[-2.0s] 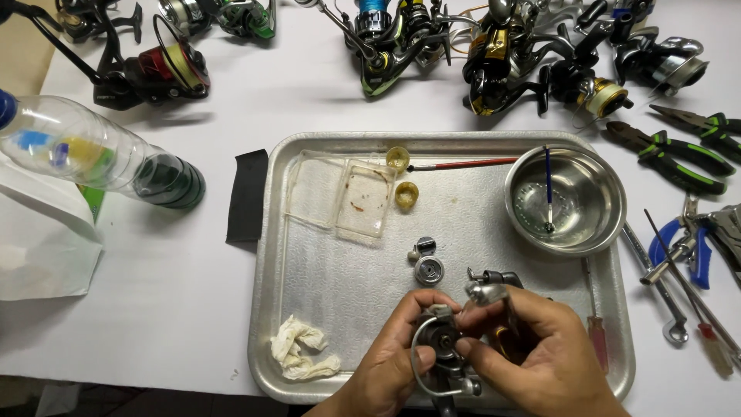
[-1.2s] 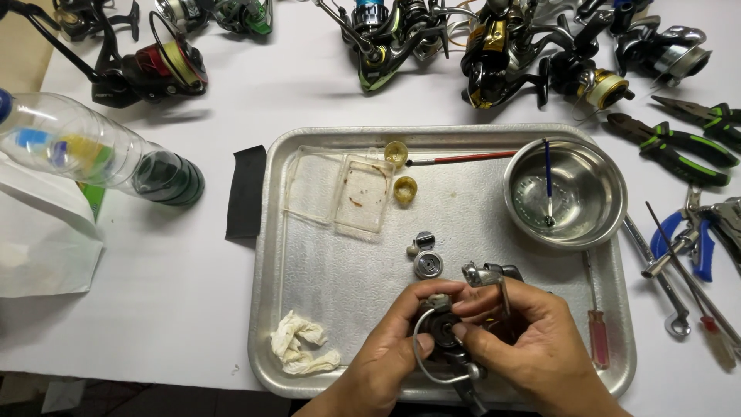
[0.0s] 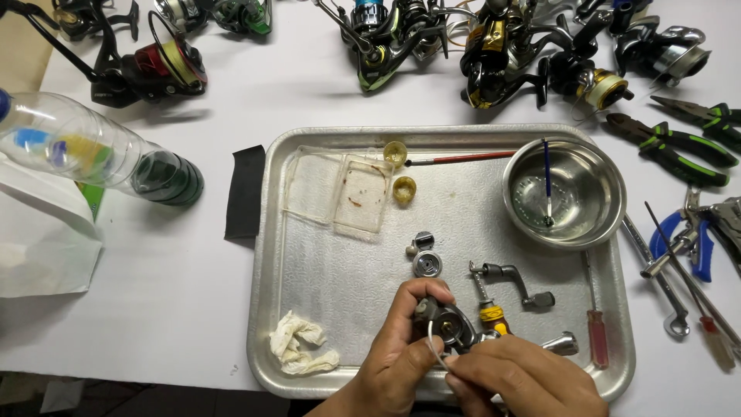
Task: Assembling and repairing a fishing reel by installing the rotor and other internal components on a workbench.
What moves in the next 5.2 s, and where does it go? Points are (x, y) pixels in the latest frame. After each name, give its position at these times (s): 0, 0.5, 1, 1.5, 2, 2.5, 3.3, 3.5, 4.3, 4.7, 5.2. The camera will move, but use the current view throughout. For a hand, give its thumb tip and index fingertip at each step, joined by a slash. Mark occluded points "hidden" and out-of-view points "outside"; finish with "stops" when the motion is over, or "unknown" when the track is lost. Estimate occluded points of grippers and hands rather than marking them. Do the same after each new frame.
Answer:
dark gray spinning reel body with rotor and bail: (448, 328) (449, 333) (446, 339) (446, 340) (440, 334) (441, 317) (436, 335) (441, 336) (444, 352) (429, 337) (401, 318)
long chrome offset ring wrench: (519, 347) (561, 335) (518, 341) (514, 361) (571, 335) (551, 346) (564, 327) (566, 317) (548, 289) (541, 296) (491, 344)
left hand: (437, 340)/(449, 301) (437, 340)/(455, 304) (438, 346)/(457, 313) (441, 347)/(455, 318) (416, 322)/(444, 307) (409, 331)/(421, 294) (414, 306)/(429, 304) (422, 324)/(442, 294) (441, 315)/(440, 324) (409, 304)/(416, 306) (366, 301)/(377, 293)
right hand: (445, 364)/(452, 367) (495, 327)/(501, 316) (492, 363)/(462, 338) (472, 352)/(457, 343) (603, 344)/(520, 335) (536, 352)/(514, 327) (498, 349)/(477, 323) (502, 345)/(478, 330) (486, 344)/(470, 335) (481, 326)/(460, 317) (445, 341)/(442, 316)

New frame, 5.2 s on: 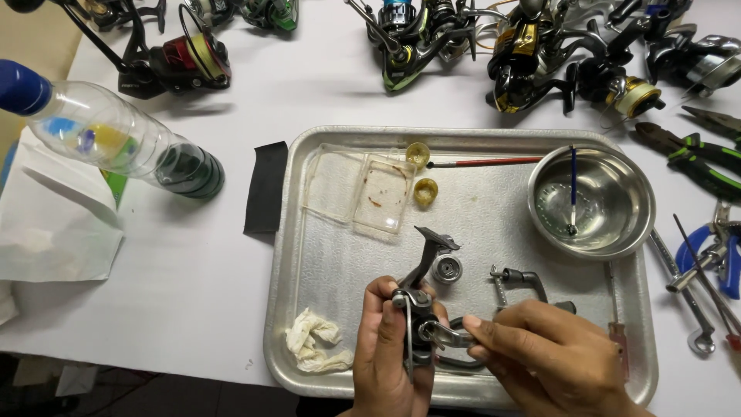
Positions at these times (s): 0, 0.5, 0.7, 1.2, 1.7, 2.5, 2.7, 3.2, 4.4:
dark gray spinning reel body with rotor and bail: (421, 322) (424, 320) (429, 320) (435, 322) (439, 318) (448, 326) (451, 334) (452, 341) (467, 344)
long chrome offset ring wrench: (519, 353) (514, 370) (527, 365) (534, 349) (504, 343) (525, 352) (530, 358) (539, 368) (564, 373)
left hand: (387, 303)/(397, 295) (394, 304)/(402, 294) (403, 301)/(414, 294) (412, 298)/(423, 297) (422, 305)/(427, 300) (435, 308)/(433, 286) (440, 320)/(442, 292) (453, 354)/(456, 308) (460, 358)/(465, 314)
right hand: (471, 347)/(468, 322) (466, 365)/(466, 337) (489, 363)/(483, 338) (479, 349)/(472, 331) (463, 343)/(453, 328) (481, 345)/(468, 324) (477, 355)/(466, 335) (482, 358)/(481, 338) (507, 369)/(496, 344)

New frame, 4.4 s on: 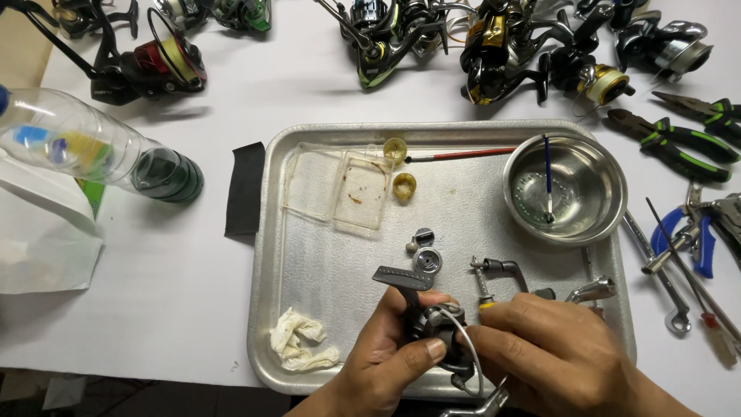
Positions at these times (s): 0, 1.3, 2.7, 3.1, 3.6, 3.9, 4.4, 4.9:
dark gray spinning reel body with rotor and bail: (440, 334) (445, 331) (418, 336) (422, 345) (434, 365) (434, 355) (420, 313) (410, 321)
long chrome offset ring wrench: (530, 356) (528, 355) (513, 393) (531, 397) (568, 360) (567, 345) (525, 368) (511, 385)
left hand: (434, 348)/(440, 305) (440, 343)/(443, 305) (410, 357)/(395, 318) (404, 349)/(419, 313) (432, 351)/(449, 332) (432, 339)/(445, 321) (410, 325)/(412, 285) (409, 340)/(392, 303)
right hand: (475, 355)/(466, 331) (477, 348)/(468, 334) (475, 375)/(474, 410) (479, 384)/outside (497, 388)/(504, 378) (514, 382)/(518, 369) (487, 353)/(483, 357) (470, 367)/(476, 372)

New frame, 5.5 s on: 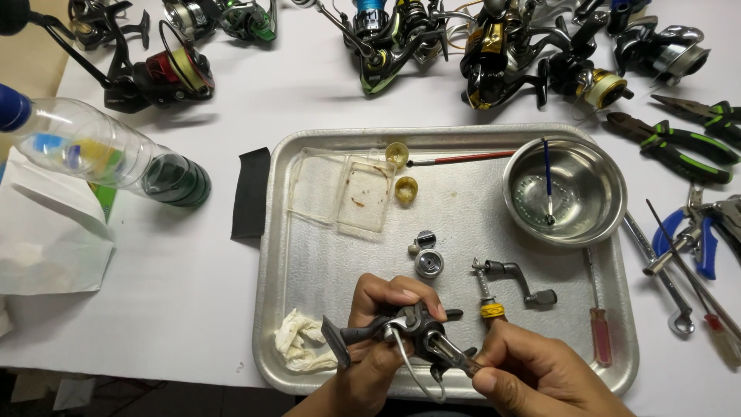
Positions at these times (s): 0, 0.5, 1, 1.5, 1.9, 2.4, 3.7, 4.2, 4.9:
dark gray spinning reel body with rotor and bail: (418, 334) (433, 357) (435, 352) (423, 311) (423, 318) (422, 329) (435, 352) (403, 318) (353, 287)
long chrome offset ring wrench: (527, 394) (562, 362) (558, 349) (518, 381) (514, 388) (515, 396) (555, 379) (598, 363) (583, 327)
left hand: (405, 338)/(408, 306) (430, 346)/(446, 327) (435, 339)/(450, 325) (415, 323)/(409, 284) (420, 338)/(406, 298) (419, 346)/(405, 309) (436, 342)/(441, 322) (392, 310)/(402, 273) (333, 302)/(333, 290)
right hand: (476, 378)/(484, 383) (495, 379)/(506, 380) (505, 373)/(505, 368) (477, 357)/(474, 366) (478, 366)/(478, 373) (476, 374)/(484, 379) (496, 383)/(516, 386) (562, 355)/(545, 355) (561, 312)/(574, 317)

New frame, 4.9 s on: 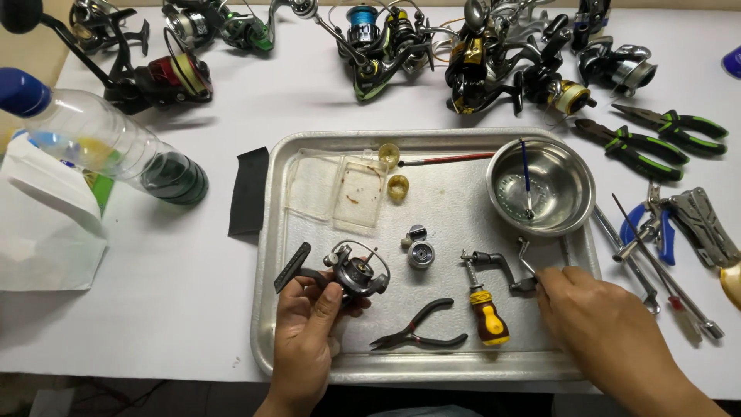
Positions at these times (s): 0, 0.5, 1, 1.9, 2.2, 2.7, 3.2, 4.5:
dark gray spinning reel body with rotor and bail: (352, 276) (364, 282) (386, 284) (416, 292) (416, 291) (409, 297) (412, 289) (353, 290)
long chrome offset ring wrench: (564, 309) (549, 302) (544, 298) stops
left hand: (333, 289)/(332, 279) (339, 285)/(343, 279) (382, 308)/(376, 295) (390, 299)/(399, 277) (393, 300)/(394, 287) (388, 285)/(380, 284) (413, 339)/(394, 275) (328, 274)/(354, 263)
right hand: (544, 297)/(556, 301) (525, 279)/(535, 265) (451, 365)/(439, 298) (468, 343)/(465, 330) (471, 349)/(472, 340) (471, 358)/(472, 351) (422, 362)/(423, 345) (436, 266)/(428, 236)

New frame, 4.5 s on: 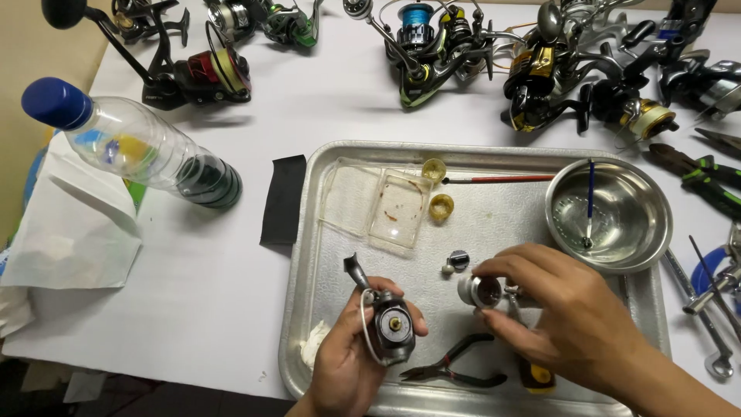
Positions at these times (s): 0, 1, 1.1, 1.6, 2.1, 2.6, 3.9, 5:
dark gray spinning reel body with rotor and bail: (393, 327) (421, 322) (426, 322) (414, 328) (401, 313) (433, 332) (432, 339) (450, 355)
small silver reel spool: (480, 291) (470, 311) (470, 311) (470, 311) (478, 308) (484, 348) (472, 358) (512, 329)
left hand: (366, 307)/(394, 295) (399, 320)/(402, 286) (404, 319)/(410, 293) (385, 307)/(401, 297) (380, 311)/(385, 284) (410, 331)/(416, 298) (417, 350)/(417, 314) (459, 370)/(437, 323)
right hand: (486, 309)/(479, 275) (455, 365)/(456, 339) (466, 344)/(466, 343) (470, 300)/(472, 322) (480, 322)/(468, 295) (484, 365)/(490, 330) (452, 371)/(474, 332) (540, 311)/(497, 307)

